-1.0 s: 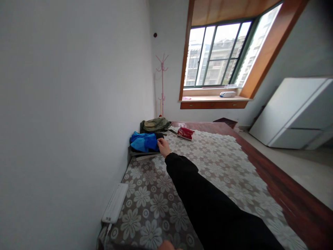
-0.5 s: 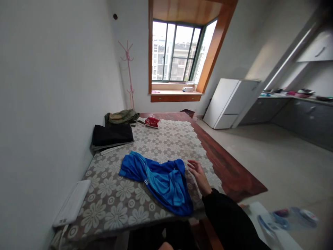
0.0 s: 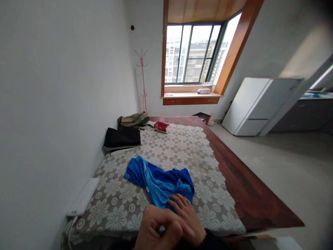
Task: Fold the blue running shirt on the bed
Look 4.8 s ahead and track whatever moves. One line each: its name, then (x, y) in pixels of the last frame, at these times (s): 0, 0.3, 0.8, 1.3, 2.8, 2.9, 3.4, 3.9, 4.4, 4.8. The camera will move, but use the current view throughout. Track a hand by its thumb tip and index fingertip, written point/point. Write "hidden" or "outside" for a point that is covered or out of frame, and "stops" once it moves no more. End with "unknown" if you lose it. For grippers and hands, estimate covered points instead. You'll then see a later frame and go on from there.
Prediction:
blue marathon running shirt: (161, 182) (163, 182) (164, 187) (164, 196) (171, 211) (172, 217) (172, 215) (164, 190) (163, 193) (163, 196)
left hand: (171, 207)/(178, 216) (142, 184)/(155, 175) (139, 189)/(142, 189) (125, 212)/(130, 213) unknown
right hand: (171, 220)/(166, 205) (181, 208)/(175, 210) (190, 212)/(183, 203) (217, 213)/(219, 222) unknown

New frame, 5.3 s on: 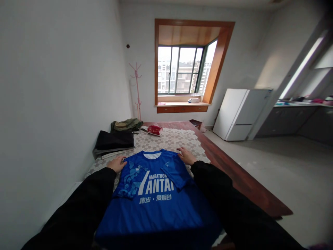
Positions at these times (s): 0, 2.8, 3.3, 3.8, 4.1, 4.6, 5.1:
blue marathon running shirt: (157, 200) (158, 204) hidden hidden hidden (159, 183) (158, 182)
right hand: (178, 156)/(177, 155) outside/(207, 246) unknown

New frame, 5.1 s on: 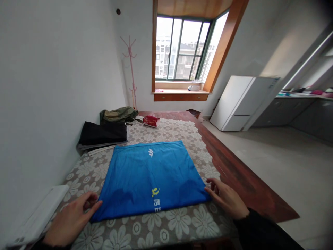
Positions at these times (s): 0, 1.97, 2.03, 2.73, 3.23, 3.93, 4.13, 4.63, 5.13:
blue marathon running shirt: (153, 179) (158, 207) (157, 203) (157, 182) (157, 184) (145, 188) (147, 191) (171, 190) (171, 190)
right hand: (204, 185)/(205, 184) (242, 234)/(236, 227) (236, 218)/(231, 213) (196, 165)/(193, 162) (155, 202)/(151, 193) (155, 211)/(154, 190) (164, 193)/(160, 182) (184, 192)/(190, 168) (190, 190)/(190, 173)

